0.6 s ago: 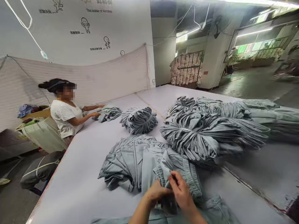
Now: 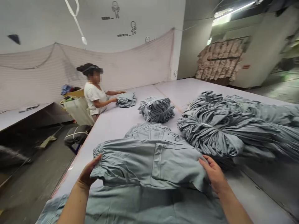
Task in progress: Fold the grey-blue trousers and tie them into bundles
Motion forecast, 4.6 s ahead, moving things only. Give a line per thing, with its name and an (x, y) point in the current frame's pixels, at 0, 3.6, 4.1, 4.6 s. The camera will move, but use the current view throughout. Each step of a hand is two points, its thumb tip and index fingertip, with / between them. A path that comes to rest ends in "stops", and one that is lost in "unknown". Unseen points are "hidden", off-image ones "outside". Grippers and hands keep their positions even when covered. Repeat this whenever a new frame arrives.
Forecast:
grey-blue trousers: (152, 164) (158, 203) (156, 207) (181, 200)
right hand: (199, 159)/(198, 156) (241, 219)/(239, 218) (234, 209)/(233, 204) (199, 165)/(204, 163)

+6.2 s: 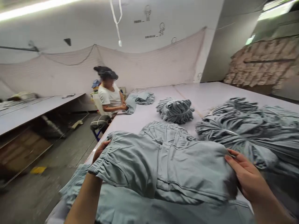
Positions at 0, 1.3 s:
grey-blue trousers: (164, 168) (114, 195)
left hand: (110, 149)/(108, 139) (79, 175)/(81, 163)
right hand: (224, 155)/(222, 151) (174, 204)/(175, 201)

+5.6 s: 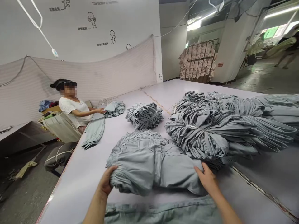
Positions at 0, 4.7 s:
grey-blue trousers: (156, 169) (190, 208)
left hand: (119, 167)/(119, 163) (124, 159)/(126, 157)
right hand: (196, 166)/(197, 164) (186, 161)/(186, 162)

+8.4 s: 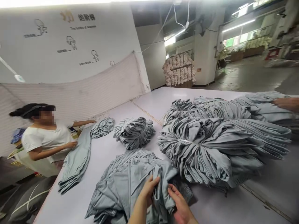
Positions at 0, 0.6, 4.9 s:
grey-blue trousers: (152, 187) outside outside
grey-blue trousers: hidden outside (143, 196)
left hand: (160, 177)/(159, 175) outside (130, 199)/(129, 196)
right hand: (169, 187)/(166, 185) outside (167, 191)/(166, 187)

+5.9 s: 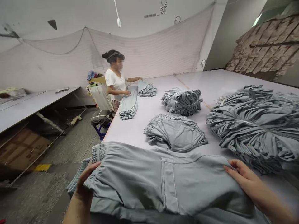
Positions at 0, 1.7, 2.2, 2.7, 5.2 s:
grey-blue trousers: (168, 184) (139, 188) (155, 179) (168, 175) hidden
grey-blue trousers: (177, 133) (177, 133) (177, 133) (177, 133) (188, 129)
right hand: (222, 166)/(223, 166) (171, 187)/(172, 181) (159, 187)/(158, 182) outside/(282, 218) (181, 144)/(180, 141)

